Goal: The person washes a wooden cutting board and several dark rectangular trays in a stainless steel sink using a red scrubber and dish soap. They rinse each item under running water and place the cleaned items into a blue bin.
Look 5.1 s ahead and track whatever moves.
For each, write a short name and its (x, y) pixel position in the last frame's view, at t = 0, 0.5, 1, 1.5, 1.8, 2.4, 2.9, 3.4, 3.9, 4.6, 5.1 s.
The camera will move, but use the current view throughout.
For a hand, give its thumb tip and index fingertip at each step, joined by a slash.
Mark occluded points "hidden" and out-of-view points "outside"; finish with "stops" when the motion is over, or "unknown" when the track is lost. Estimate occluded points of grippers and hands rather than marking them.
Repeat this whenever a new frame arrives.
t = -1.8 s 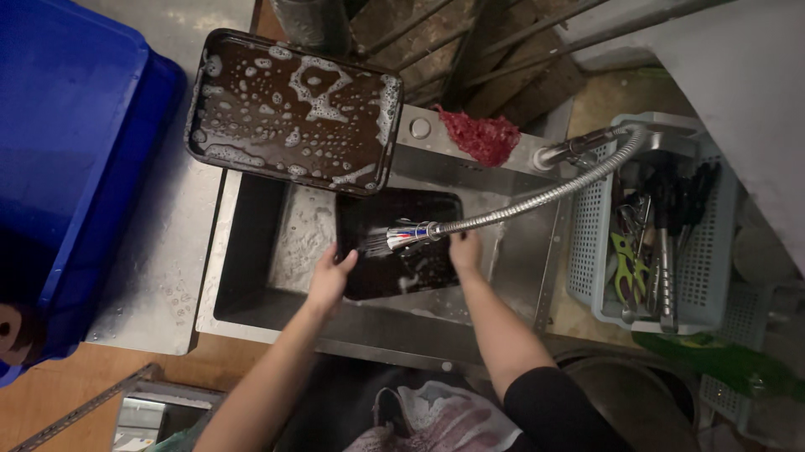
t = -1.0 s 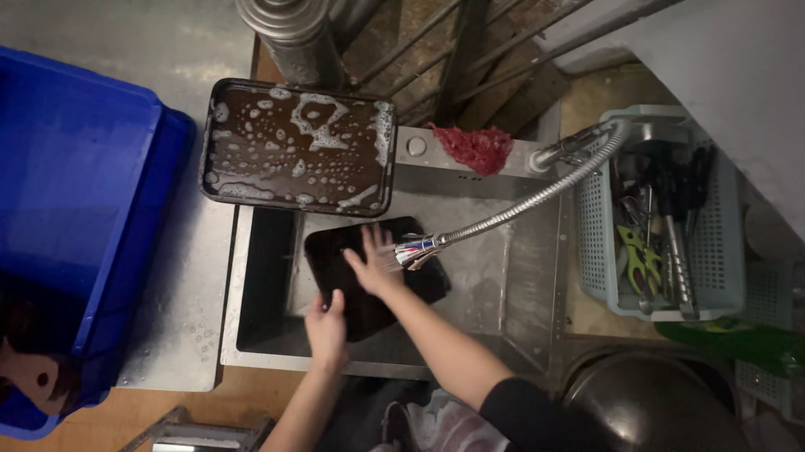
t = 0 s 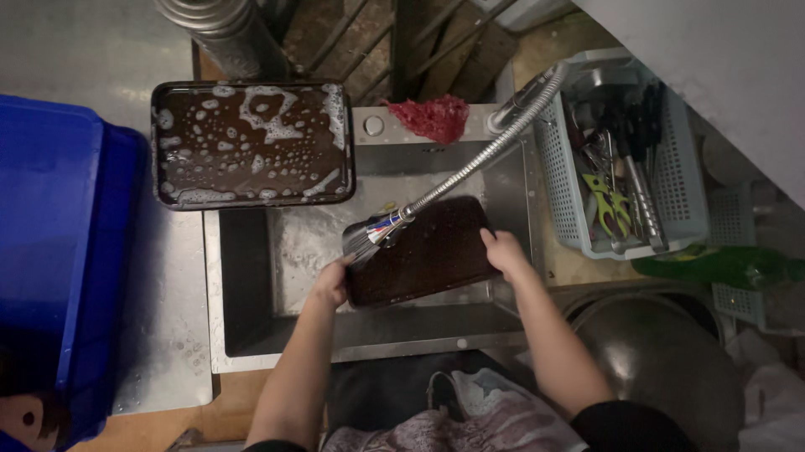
dark rectangular tray: (421, 252) (350, 271) (374, 248) (430, 232) (427, 235) (448, 255) (382, 261) (406, 256) (369, 280) (440, 266) (373, 259)
left hand: (363, 245)/(374, 244) (322, 310)/(316, 284) (329, 276)/(324, 264) (379, 236)/(364, 224) (406, 287)/(360, 234) (445, 250)/(470, 265) (356, 245)/(365, 246) (366, 255)/(379, 256) (325, 281)/(336, 275) (405, 259)/(431, 258) (317, 244)/(339, 246)
right hand: (477, 223)/(481, 235) (390, 226)/(395, 230) (424, 211)/(425, 222) (495, 224)/(490, 235) (493, 227)/(489, 232) (458, 301)/(450, 276) (375, 234)/(377, 212) (353, 261)/(360, 231) (416, 237)/(434, 220) (441, 300)/(447, 263) (335, 302)/(332, 257)

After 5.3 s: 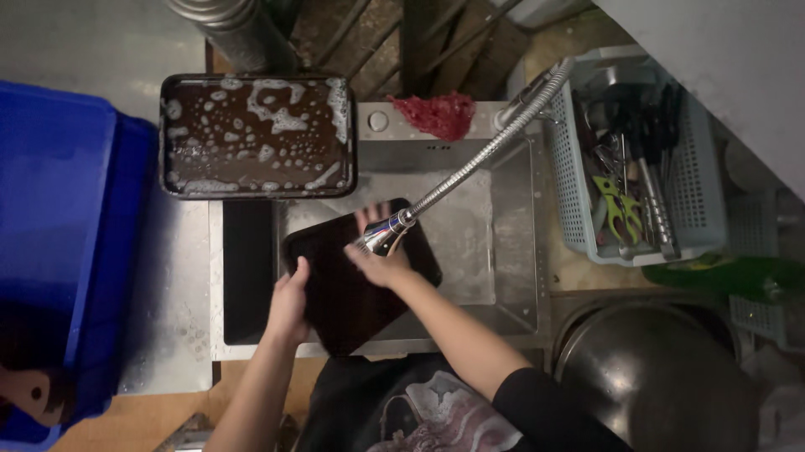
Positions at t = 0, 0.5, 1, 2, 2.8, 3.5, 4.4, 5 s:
dark rectangular tray: (360, 276) (331, 230) (94, 264) outside stops
dark rectangular tray: (257, 136) (257, 136) (257, 136) (256, 136) (196, 260) (400, 260) (364, 242) (355, 253)
left hand: (301, 259)/(319, 258) (289, 290)/(286, 257) outside (209, 136)/(204, 143) (118, 314)/(110, 318) (333, 281)/(327, 278) (327, 256)/(328, 262) (307, 274)/(314, 279)
right hand: (347, 247)/(358, 206) (389, 273)/(402, 232) (406, 248)/(417, 234) (413, 195)/(403, 194) (363, 216)/(328, 230) (465, 242)/(460, 239) (387, 249)/(396, 232) (319, 259)/(327, 219)

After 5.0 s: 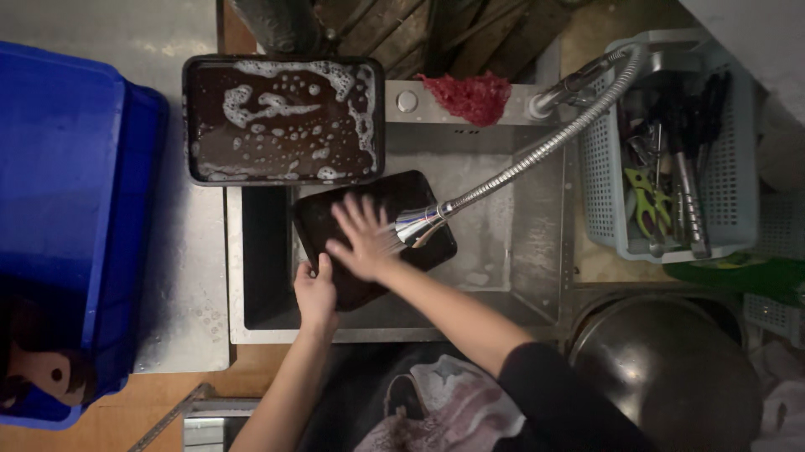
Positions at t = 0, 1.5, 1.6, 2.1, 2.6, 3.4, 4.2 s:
dark rectangular tray: (374, 239) (480, 237) (465, 240) (392, 239) (390, 244) (476, 225) (385, 248)
left hand: (321, 257)/(328, 261) (430, 210)/(463, 214) (411, 217)/(444, 217) (354, 220)/(368, 221) (370, 260)/(367, 236) (427, 209)/(425, 207) (324, 221)/(351, 222)
right hand: (333, 241)/(341, 200) (490, 268)/(498, 243) (449, 285)/(447, 260) (355, 232)/(360, 195) (392, 205)/(417, 174) (498, 258)/(498, 235) (364, 209)/(391, 179)

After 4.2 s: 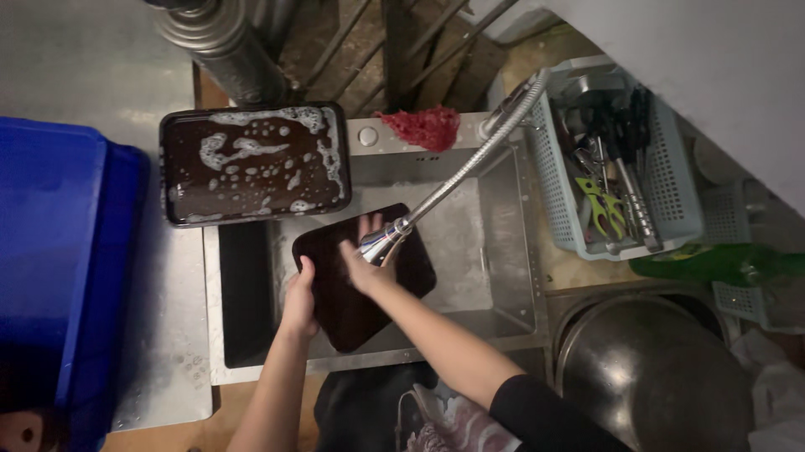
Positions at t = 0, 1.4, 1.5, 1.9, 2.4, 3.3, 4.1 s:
dark rectangular tray: (364, 276) (363, 263) (345, 270) (278, 303) (41, 287) (21, 268) (21, 268)
dark rectangular tray: (255, 163) (255, 163) (255, 163) (255, 163) (255, 163) (270, 160) (292, 308)
left hand: (302, 255)/(330, 255) (336, 262)/(336, 251) (323, 267)/(327, 264) (275, 312)/(274, 286) (5, 344)/outside (212, 181)/(223, 192) (227, 365)/(218, 362)
right hand: (341, 241)/(365, 210) (359, 306)/(363, 270) (376, 293)/(380, 267) (408, 283)/(401, 269) (414, 276)/(410, 267) (357, 219)/(359, 216) (367, 251)/(348, 267)

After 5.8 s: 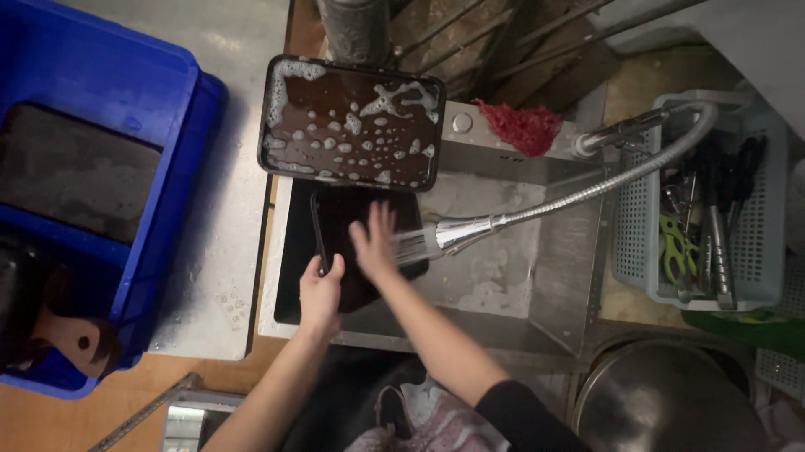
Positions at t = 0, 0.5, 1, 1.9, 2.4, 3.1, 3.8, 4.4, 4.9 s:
dark rectangular tray: (367, 245) (412, 246) (531, 251) (428, 257) (436, 246) (505, 234) (438, 261) (430, 247) (420, 226)
left hand: (339, 253)/(342, 259) (357, 244)/(368, 251) (467, 240)/(482, 249) (400, 234)/(409, 242) (402, 226)/(411, 233) (427, 218)/(429, 212) (403, 240)/(423, 246) (381, 220)/(402, 229) (383, 222)/(382, 226)
right hand: (351, 218)/(378, 192) (485, 242)/(470, 242) (548, 290)/(566, 269) (403, 221)/(431, 210) (403, 245)/(431, 220) (567, 285)/(575, 260) (404, 310)/(411, 280) (389, 226)/(423, 202) (457, 269)/(487, 245)

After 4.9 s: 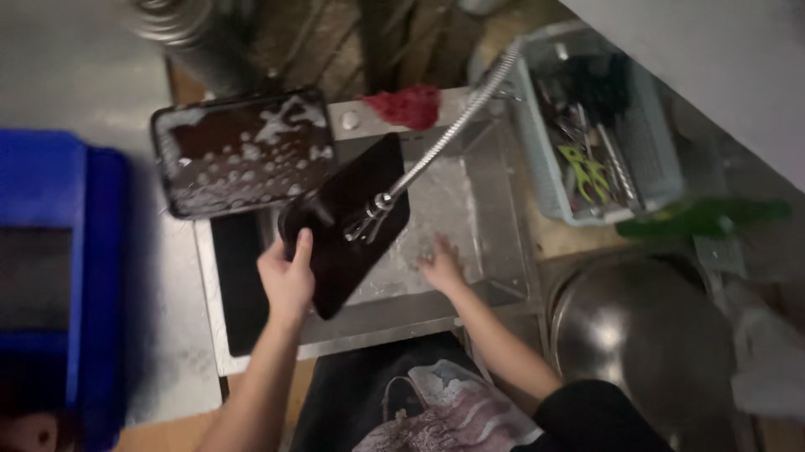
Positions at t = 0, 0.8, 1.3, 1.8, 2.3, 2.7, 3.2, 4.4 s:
dark rectangular tray: (346, 226) (220, 155) (16, 261) (2, 269) stops
dark rectangular tray: (244, 152) (244, 152) (244, 152) (244, 152) (225, 215) (333, 267) (379, 229) (393, 216)
left hand: (306, 232)/(311, 237) (67, 201)/(59, 198) outside (178, 179)/(158, 171) (198, 270)/(196, 266) (293, 281)/(286, 271) (320, 260)/(333, 252) (331, 232)/(331, 225)
right hand: (411, 256)/(434, 225) (430, 233)/(431, 217) (410, 244)/(411, 237) (355, 195)/(355, 196) (379, 228)/(370, 232) (372, 265)/(382, 240) (352, 246)/(362, 210) (459, 194)/(456, 212)

